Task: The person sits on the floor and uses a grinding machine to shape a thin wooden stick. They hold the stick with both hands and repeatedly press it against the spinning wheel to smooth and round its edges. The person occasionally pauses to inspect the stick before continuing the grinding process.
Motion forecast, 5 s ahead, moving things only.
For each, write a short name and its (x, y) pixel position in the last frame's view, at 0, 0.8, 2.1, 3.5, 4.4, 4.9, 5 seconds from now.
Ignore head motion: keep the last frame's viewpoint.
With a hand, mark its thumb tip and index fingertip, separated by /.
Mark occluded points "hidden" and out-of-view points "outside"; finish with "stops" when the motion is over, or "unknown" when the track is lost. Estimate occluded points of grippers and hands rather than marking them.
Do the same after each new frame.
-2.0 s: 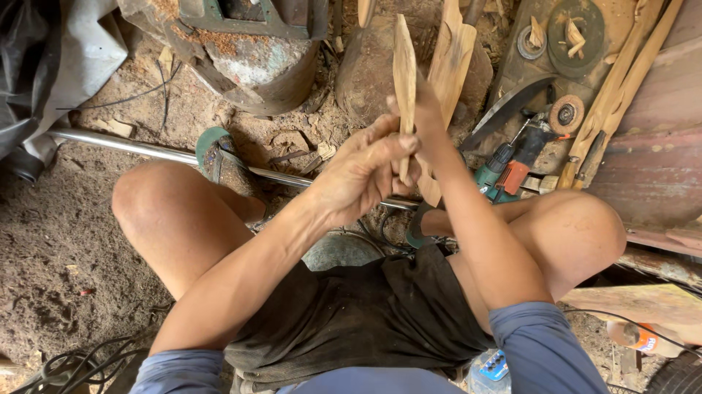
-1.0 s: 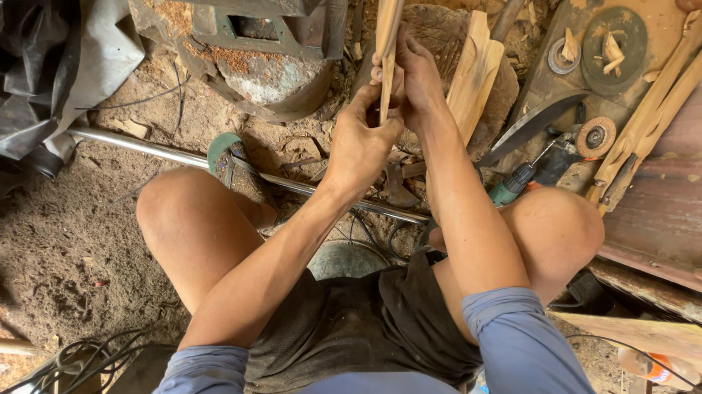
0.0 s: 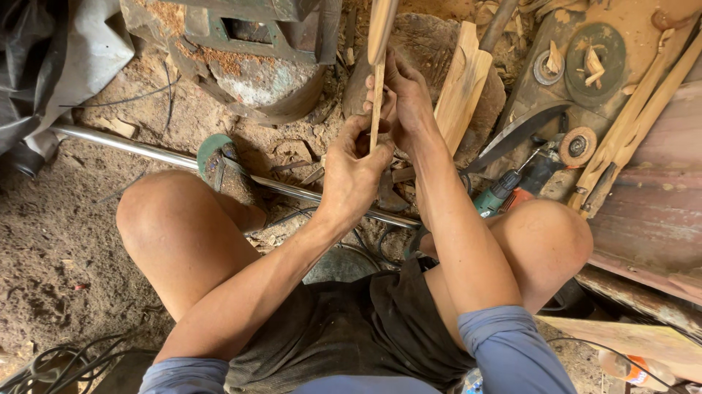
thin curved pale wooden stick: (381, 63) (387, 46) (421, 66) (469, 11) (396, 37) (375, 93) (369, 102)
curved wooden knife sheath with dark handle: (458, 96) (458, 96) (458, 96) (464, 116) (453, 105) stops
left hand: (390, 143)/(384, 122) (398, 101)/(389, 93) (417, 162)/(404, 123) (416, 127)/(420, 113) (379, 120)/(385, 117) (370, 153)/(377, 148) (368, 143)/(378, 141)
right hand: (390, 55)/(371, 58) (398, 20)/(382, 19) (444, 12)/(405, 35) (387, 24)/(387, 10) (427, 20)/(400, 38) (355, 100)/(360, 85) (348, 113)/(350, 97)

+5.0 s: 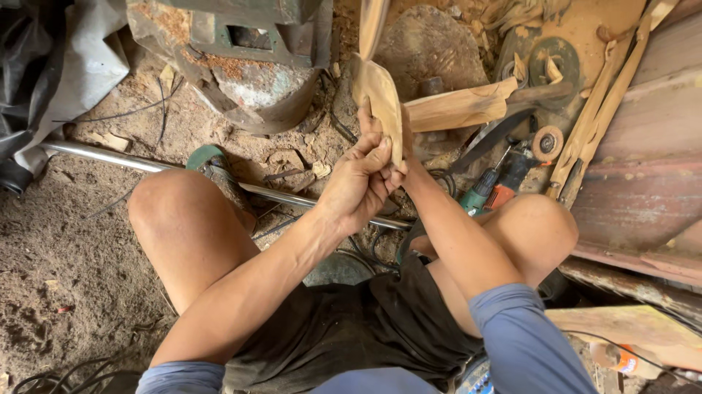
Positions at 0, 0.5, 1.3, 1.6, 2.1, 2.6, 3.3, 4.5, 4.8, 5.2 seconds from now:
thin curved pale wooden stick: (381, 104) (357, 112) (317, 198) (323, 169) (351, 102) (367, 108) (364, 91) (373, 91) stops
left hand: (386, 137)/(394, 135) (364, 156)/(368, 149) (311, 240)/(321, 225) (327, 215)/(337, 203) (353, 142)/(362, 133) (355, 148)/(362, 140) (347, 118)/(357, 112) (357, 104)/(359, 96) (353, 107)/(356, 96) (352, 118)/(353, 105)
right hand: (357, 118)/(359, 103) (408, 82)/(408, 67) (484, 97)/(489, 95) (491, 91)/(493, 88) (361, 96)/(352, 87) (351, 103)/(354, 119) (350, 77)/(354, 90) (389, 62)/(380, 81) (388, 61)/(379, 78) (386, 64)/(376, 75)

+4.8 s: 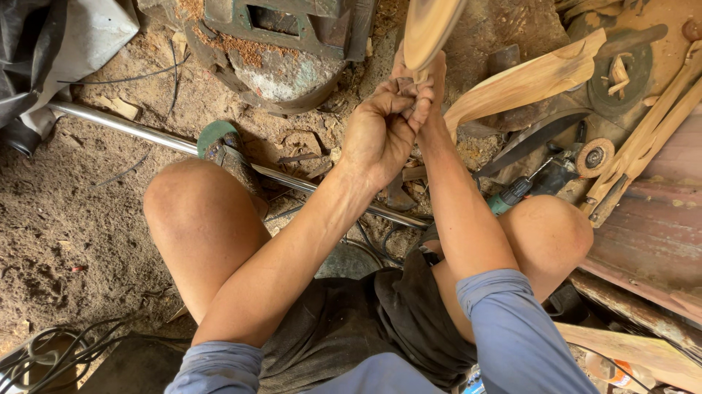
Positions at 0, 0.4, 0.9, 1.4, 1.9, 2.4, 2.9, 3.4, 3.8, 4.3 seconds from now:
thin curved pale wooden stick: (420, 76) (419, 76) (420, 72) (413, 79) (419, 79) (414, 81) (427, 81) (431, 103) (424, 78) (415, 98)
left hand: (404, 97)/(408, 84) (402, 110)/(405, 95) (408, 90)/(418, 72) (397, 121)/(407, 98) (405, 106)/(413, 86) (396, 125)/(406, 104) (436, 153)/(416, 139) (418, 205)/(403, 163) (400, 181)/(397, 145) (405, 176)/(401, 166)
right hand: (436, 44)/(422, 62) (434, 47)/(421, 59) (430, 48)/(419, 51) (426, 45)/(418, 41) (424, 46)/(419, 35) (418, 47)/(419, 27) (408, 86)/(425, 55) (440, 103)/(433, 81) (430, 88)/(421, 66) (425, 86)/(425, 49)

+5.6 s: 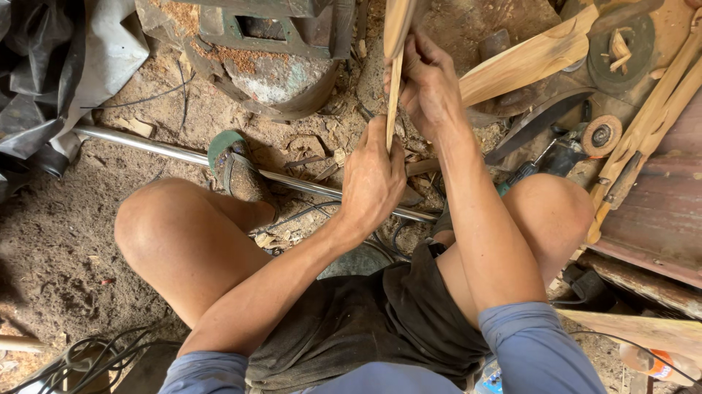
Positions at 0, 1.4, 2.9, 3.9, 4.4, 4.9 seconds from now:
thin curved pale wooden stick: (396, 69) (402, 76) (390, 110) (398, 81) (401, 71) (403, 68)
left hand: (394, 143)/(389, 132) (399, 147)/(394, 131) (384, 218)/(381, 196) (393, 160)/(389, 148) (401, 132)/(395, 120) (405, 104)/(403, 97)
right hand: (406, 48)/(398, 24) (414, 43)/(405, 16) (395, 121)/(396, 83) (406, 61)/(408, 26) (412, 33)/(401, 15) (415, 13)/(401, 4)

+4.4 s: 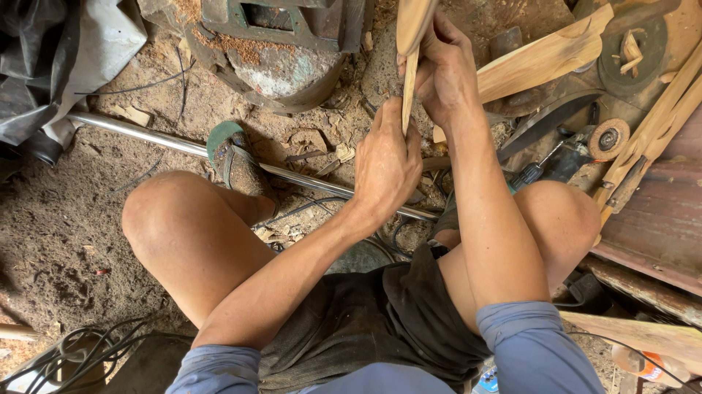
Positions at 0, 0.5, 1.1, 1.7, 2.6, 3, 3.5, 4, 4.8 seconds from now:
thin curved pale wooden stick: (411, 63) (413, 61) (410, 59) (397, 91) (408, 62) (411, 61) (416, 50) (411, 62) (457, 96)
left hand: (409, 128)/(404, 115) (414, 99)/(412, 91) (411, 117)/(408, 105) (392, 187)/(391, 172) (406, 120)/(406, 110) (421, 90)/(414, 83) (435, 82)/(421, 70) (414, 131)/(412, 103) (435, 197)/(403, 130)
right hand: (424, 24)/(412, 5) (427, 3)/outside (420, 23)/(413, 0) (403, 88)/(405, 50) (422, 18)/(408, 3) (423, 1)/outside outside/(407, 5) (423, 25)/(411, 8) (501, 91)/(452, 68)

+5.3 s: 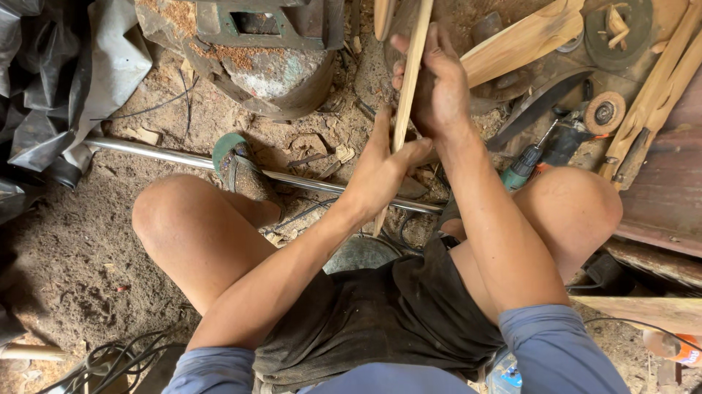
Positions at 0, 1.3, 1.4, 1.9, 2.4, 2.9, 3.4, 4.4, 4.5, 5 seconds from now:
thin curved pale wooden stick: (409, 85) (383, 100) (380, 105) (379, 107) (385, 82) (387, 68) (378, 121) (378, 138) (380, 133) (382, 131)
left hand: (424, 145)/(400, 108) (398, 161)/(383, 124) (392, 170)/(386, 138) (391, 170)/(387, 138) (400, 134)/(385, 100) (404, 110)/(394, 89) (390, 192)/(383, 167) (393, 202)/(375, 138) (397, 191)/(380, 134) (398, 192)/(385, 138)
right hand: (435, 33)/(422, 9) (389, 66)/(394, 27) (387, 79)/(392, 40) (386, 77)/(391, 37) (393, 39)/(390, 5) (393, 20)/outside (384, 97)/(378, 78) (385, 100)/(389, 59) (385, 90)/(392, 46) (391, 88)/(391, 53)

